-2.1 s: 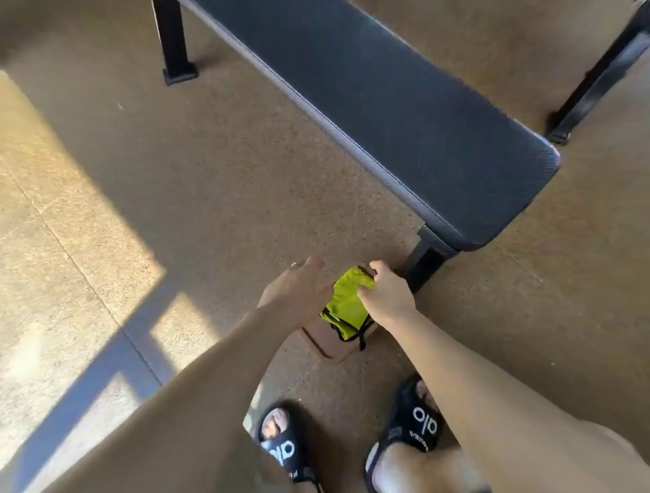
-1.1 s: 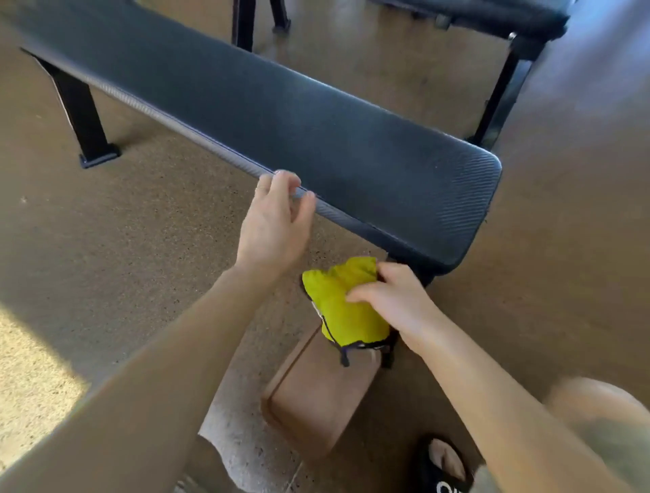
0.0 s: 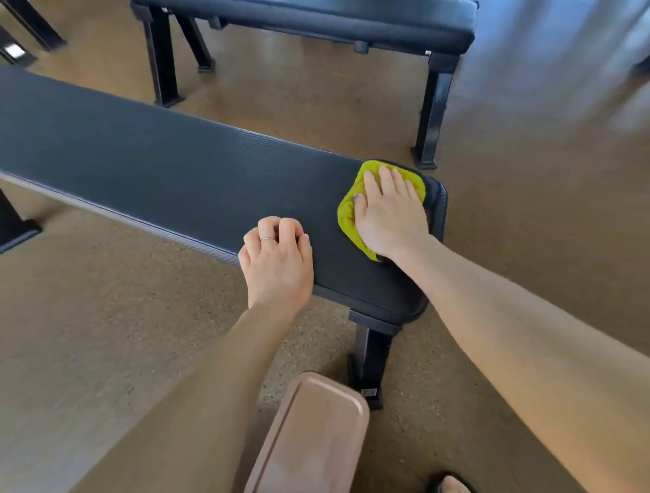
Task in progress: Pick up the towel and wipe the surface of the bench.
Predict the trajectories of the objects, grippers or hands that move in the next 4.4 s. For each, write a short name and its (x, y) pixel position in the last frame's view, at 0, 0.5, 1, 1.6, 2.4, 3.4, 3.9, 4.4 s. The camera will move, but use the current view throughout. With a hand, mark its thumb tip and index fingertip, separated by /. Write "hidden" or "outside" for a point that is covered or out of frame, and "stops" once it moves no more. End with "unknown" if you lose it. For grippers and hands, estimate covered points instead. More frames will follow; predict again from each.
yellow towel with black trim: (378, 206) (411, 208) (423, 191) (422, 193) (289, 230) (307, 243) (348, 243) (354, 243)
left hand: (298, 236)/(295, 238) (295, 239)/(293, 240) (294, 239)/(292, 243) (293, 241)/(292, 244) (215, 194)/(215, 210) stops
right hand: (360, 195)/(373, 172) (393, 200)/(398, 179) (407, 190)/(407, 170) (397, 202)/(408, 181) (270, 232)/(293, 212) (287, 237)/(312, 226) (323, 240)/(337, 232) (348, 234)/(357, 240)

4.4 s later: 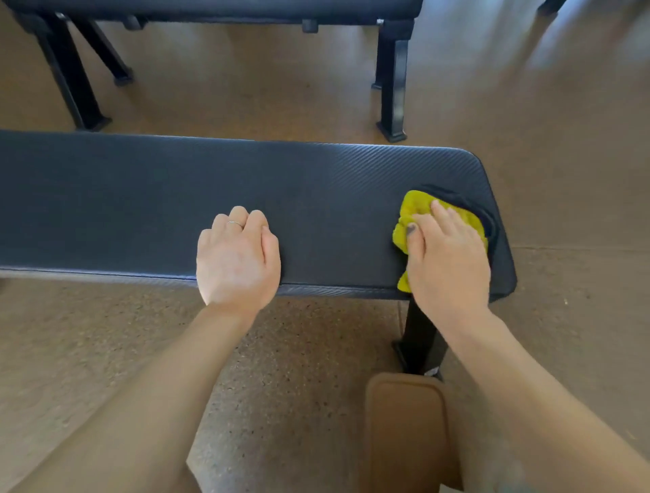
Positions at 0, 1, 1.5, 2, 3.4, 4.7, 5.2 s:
yellow towel with black trim: (441, 233) (358, 247) (370, 240) (378, 233) (286, 159) (456, 166) (429, 182)
left hand: (255, 224)/(255, 239) (214, 229)/(213, 239) (211, 228)/(210, 243) (214, 230)/(209, 246) (219, 226)/(210, 243) stops
right hand: (418, 224)/(416, 228) (341, 238)/(353, 240) (354, 229)/(361, 233) (359, 231)/(364, 235) (277, 155)/(279, 157) (436, 150)/(439, 156) (405, 179)/(407, 180)

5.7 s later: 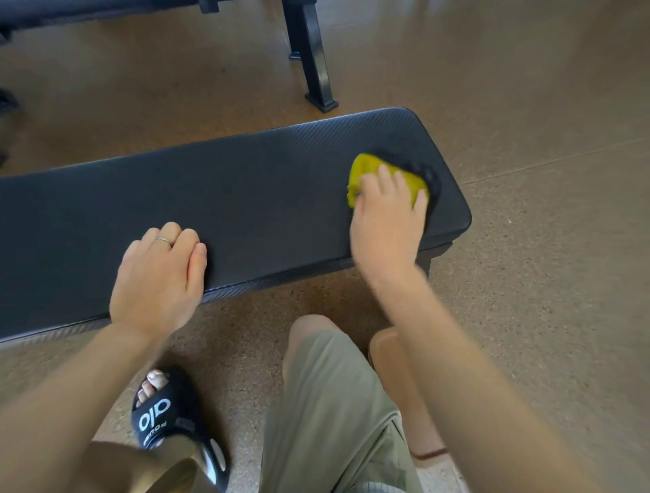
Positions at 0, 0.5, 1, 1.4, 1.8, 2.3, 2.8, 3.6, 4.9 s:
yellow towel with black trim: (391, 190) (439, 193) (379, 134) (330, 136) (261, 189) (223, 239) (153, 264) (151, 268) (235, 204)
left hand: (192, 238)/(185, 258) (193, 238)/(185, 257) (194, 240)/(188, 257) (192, 242)/(184, 258) (192, 243)/(185, 259) (104, 249)/(104, 254) (35, 254)/(63, 251) (42, 258)/(63, 251) (47, 257)/(64, 252)
right hand: (367, 198)/(366, 194) (430, 194)/(430, 189) (353, 128)/(359, 125) (324, 132)/(318, 135) (255, 195)/(247, 182) (207, 245)/(215, 232) (131, 271)/(152, 250) (125, 277)/(133, 265) (215, 197)/(219, 198)

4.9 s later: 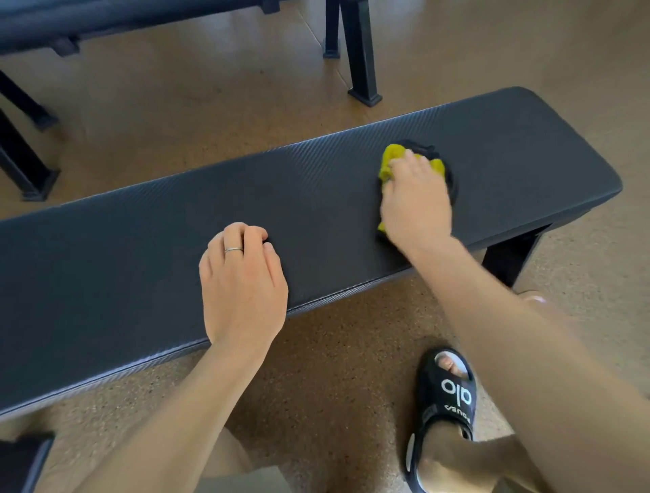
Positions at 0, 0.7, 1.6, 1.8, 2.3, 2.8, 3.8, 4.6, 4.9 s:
yellow towel with black trim: (415, 183) (284, 193) (348, 142) (268, 169) (278, 187) (256, 250) (273, 267) (186, 325) (142, 303)
left hand: (257, 246)/(256, 242) (260, 246)/(258, 244) (264, 245)/(259, 245) (262, 246)/(258, 244) (242, 246)/(246, 244) (146, 268)/(134, 241) (128, 273)/(133, 242) (45, 302)/(62, 276) (40, 302)/(61, 274)
right hand: (397, 178)/(392, 179) (282, 200)/(267, 186) (335, 142)/(324, 146) (258, 172)/(249, 166) (263, 197)/(254, 188) (233, 268)/(232, 241) (255, 287)/(255, 259) (190, 361)/(173, 336) (122, 306)/(116, 291)

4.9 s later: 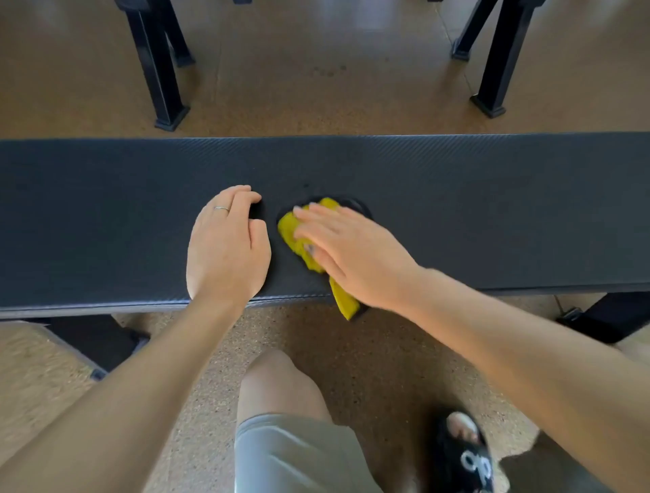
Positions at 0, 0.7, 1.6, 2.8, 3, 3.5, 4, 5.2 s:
yellow towel with black trim: (322, 244) (287, 169) (449, 152) (358, 216) (225, 234) (253, 237) (256, 230) (219, 157)
left hand: (245, 217)/(253, 198) (244, 218)/(254, 196) (246, 220)/(256, 194) (131, 216)/(140, 205) (124, 218)/(140, 204) (123, 216)/(142, 204) (117, 217)/(142, 202) (116, 217)/(139, 201)
right hand: (311, 242)/(299, 227) (273, 169)/(267, 157) (444, 152)/(434, 149) (348, 220)/(349, 209) (200, 242)/(209, 209) (228, 239)/(243, 212) (233, 237)/(244, 208) (218, 163)/(208, 157)

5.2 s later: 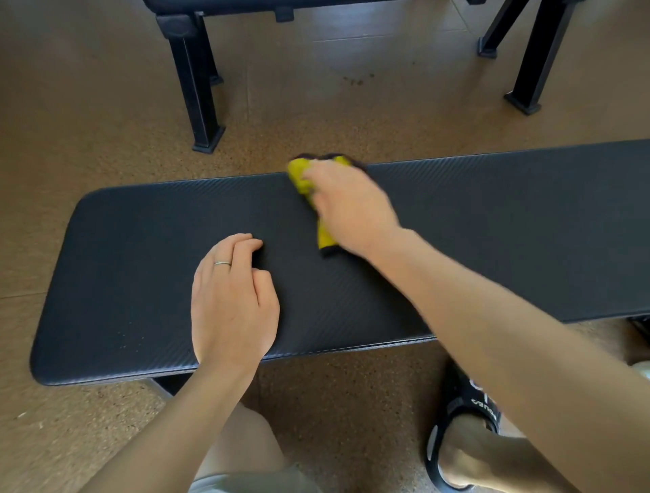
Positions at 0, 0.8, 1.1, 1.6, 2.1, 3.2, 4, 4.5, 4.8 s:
yellow towel with black trim: (325, 192) (441, 174) (310, 207) (278, 213) (306, 273) (179, 333) (176, 329) (165, 287) (201, 223)
left hand: (248, 268)/(255, 245) (248, 267)/(255, 248) (243, 266)/(250, 245) (159, 282)/(162, 255) (152, 283)/(159, 256) (50, 303)/(55, 274) (44, 306)/(53, 274) (53, 303)/(56, 272) (51, 309)/(58, 270)
right hand: (326, 199)/(312, 193) (430, 161)/(425, 163) (298, 215)/(291, 195) (266, 220)/(259, 200) (300, 283)/(283, 255) (179, 368)/(156, 340) (179, 343)/(153, 334) (163, 294)/(152, 293) (192, 234)/(180, 225)

